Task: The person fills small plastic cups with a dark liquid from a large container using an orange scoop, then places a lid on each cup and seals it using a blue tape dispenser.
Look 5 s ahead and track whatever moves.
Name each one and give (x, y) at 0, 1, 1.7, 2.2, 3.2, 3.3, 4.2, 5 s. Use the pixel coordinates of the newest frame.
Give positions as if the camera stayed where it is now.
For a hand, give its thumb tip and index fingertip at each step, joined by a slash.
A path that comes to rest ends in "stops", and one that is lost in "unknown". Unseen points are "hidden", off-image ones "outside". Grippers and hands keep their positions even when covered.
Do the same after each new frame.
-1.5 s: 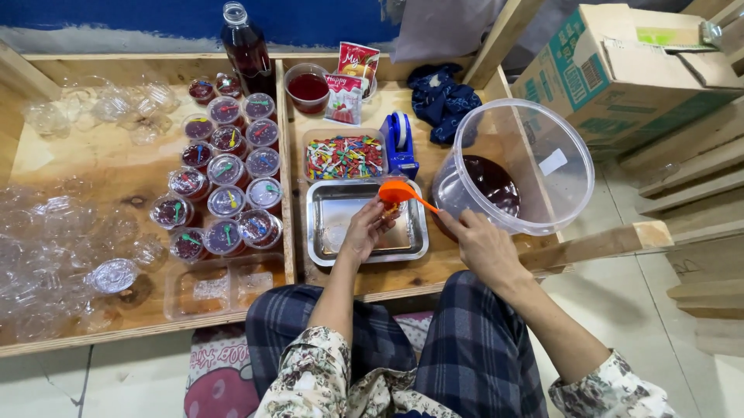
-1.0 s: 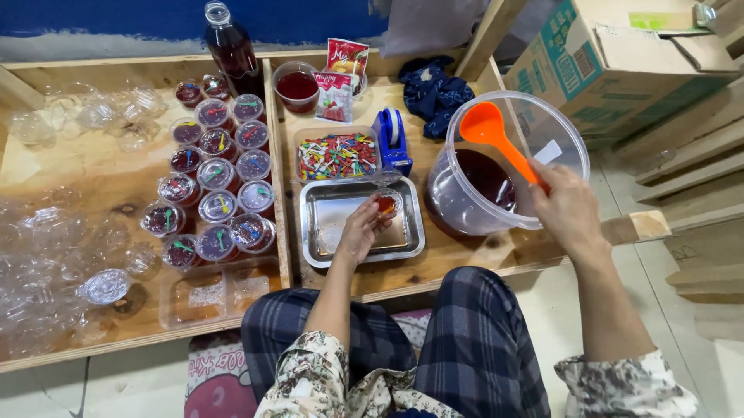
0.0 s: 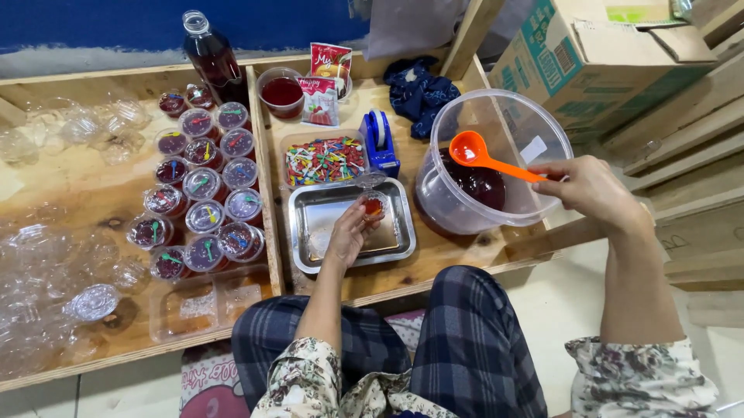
orange plastic scoop: (482, 159) (379, 195) (476, 155) (469, 181) (383, 196) (380, 196) (468, 179) (473, 160)
right hand: (542, 190)/(535, 178) (444, 226)/(427, 211) (518, 185)/(511, 175) (511, 197)/(508, 192) (439, 221)/(429, 209) (440, 221)/(427, 212) (503, 188)/(495, 184) (550, 194)/(548, 177)

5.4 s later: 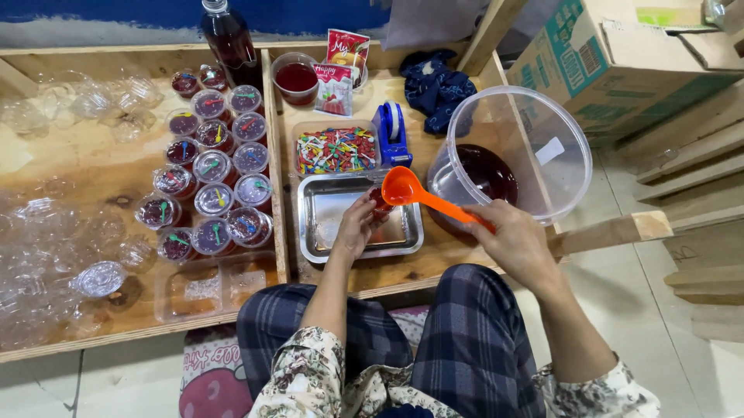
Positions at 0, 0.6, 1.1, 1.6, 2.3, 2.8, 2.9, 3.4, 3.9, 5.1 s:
orange plastic scoop: (416, 194) (430, 183) (402, 199) (390, 190) stops
small clear lidded cup: (380, 201) (376, 197) (374, 196) (378, 200) (369, 203) (371, 208) (371, 209) (368, 209) (367, 212) (363, 213)
left hand: (373, 200)/(375, 189) (370, 199)/(370, 187) (367, 200)/(366, 185) (371, 203)/(369, 187) (364, 197)/(360, 189) (368, 205)/(361, 194) (367, 206)/(360, 194) (367, 206)/(361, 193) (365, 207)/(360, 197) (357, 202)/(351, 200)
right hand: (470, 230)/(466, 212) (474, 237)/(467, 223) (430, 240)/(419, 224) (409, 194)/(410, 175) (378, 208)/(375, 206) (377, 194)/(376, 195) (377, 194)/(375, 195) (372, 192)/(373, 195) (370, 195)/(372, 198) (365, 204)/(371, 201)

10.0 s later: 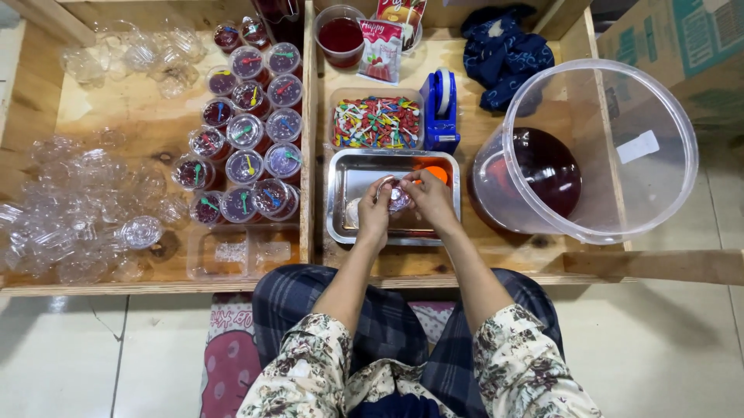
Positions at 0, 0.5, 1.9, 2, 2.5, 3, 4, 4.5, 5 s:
small clear lidded cup: (395, 197) (392, 197) (396, 188) (395, 185) (402, 198) (407, 186) stops
left hand: (388, 184)/(390, 175) (386, 185)/(387, 177) (385, 184)/(382, 172) (402, 187)/(388, 168) (397, 181)/(388, 179) (406, 173)/(406, 169) (408, 167)/(404, 186) (398, 163)/(396, 180) (410, 172)/(405, 178)
right hand: (404, 184)/(405, 182) (402, 190)/(406, 183) (395, 191)/(404, 173) (403, 182)/(407, 170) (404, 184)/(402, 179) (410, 171)/(406, 164) (413, 163)/(408, 170) (412, 162)/(408, 172) (414, 163)/(416, 170)

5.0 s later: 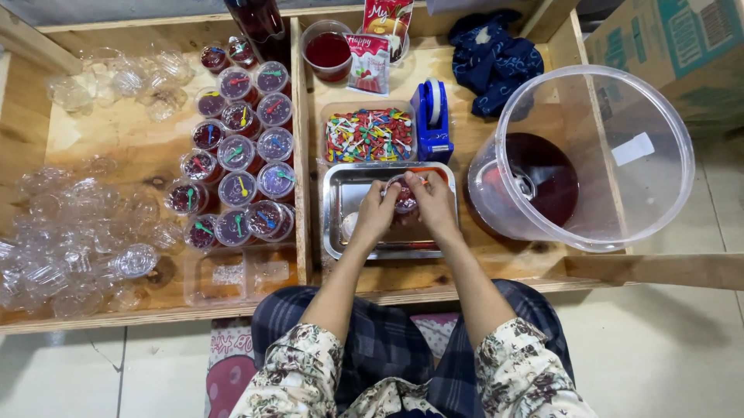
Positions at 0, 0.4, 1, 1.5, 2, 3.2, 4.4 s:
small clear lidded cup: (402, 195) (401, 194) (399, 191) (399, 193) (396, 195) (400, 192) (360, 169)
left hand: (403, 186)/(399, 191) (396, 189)/(401, 178) (387, 182)/(381, 182) (398, 184)/(398, 176) (386, 179)/(387, 183) (395, 186)/(392, 180) (351, 171)/(340, 162)
right hand: (407, 176)/(410, 183) (408, 182)/(412, 187) (404, 179)/(404, 176) (405, 184)/(402, 180) (403, 184)/(399, 184) (406, 187)/(403, 180) (385, 144)/(378, 138)

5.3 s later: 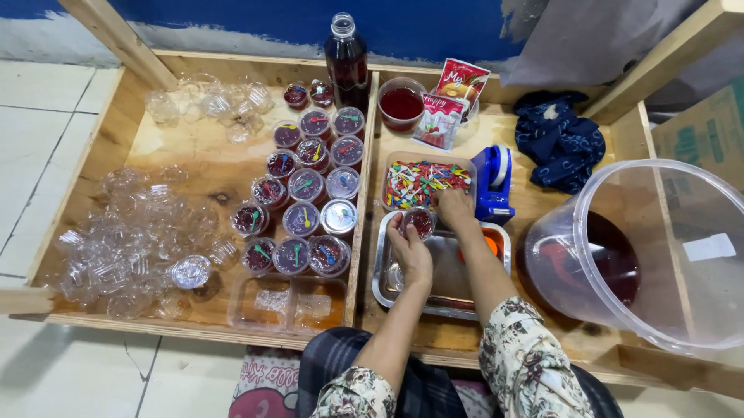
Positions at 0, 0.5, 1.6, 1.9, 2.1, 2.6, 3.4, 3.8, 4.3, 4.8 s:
small clear lidded cup: (417, 223) (416, 223) (342, 224) (295, 250) (294, 253) (297, 247) stops
tiny yellow plastic spoon: hidden (440, 186) (334, 230) (286, 256) (285, 258) (288, 249) (280, 250) stops
empty clear lidded cup: (191, 272) (191, 272) (191, 272) (191, 272) (191, 272) (191, 272) (191, 272) (177, 281) (174, 276) (164, 293)
left hand: (410, 225)/(401, 214) (409, 226)/(399, 215) (327, 234)/(318, 229) (275, 258)/(271, 256) (274, 257)/(270, 255) (278, 251)/(275, 250) (216, 280)/(207, 272) (196, 293)/(171, 279) (188, 291)/(176, 287) (171, 306)/(159, 299)
right hand: (437, 208)/(434, 205) (444, 191)/(441, 186) (337, 228)/(343, 222) (291, 249)/(292, 246) (290, 255)/(289, 251) (299, 246)/(299, 243) (240, 263)/(236, 261) (212, 276)/(205, 269) (202, 255)/(192, 243) (214, 279)/(218, 271)

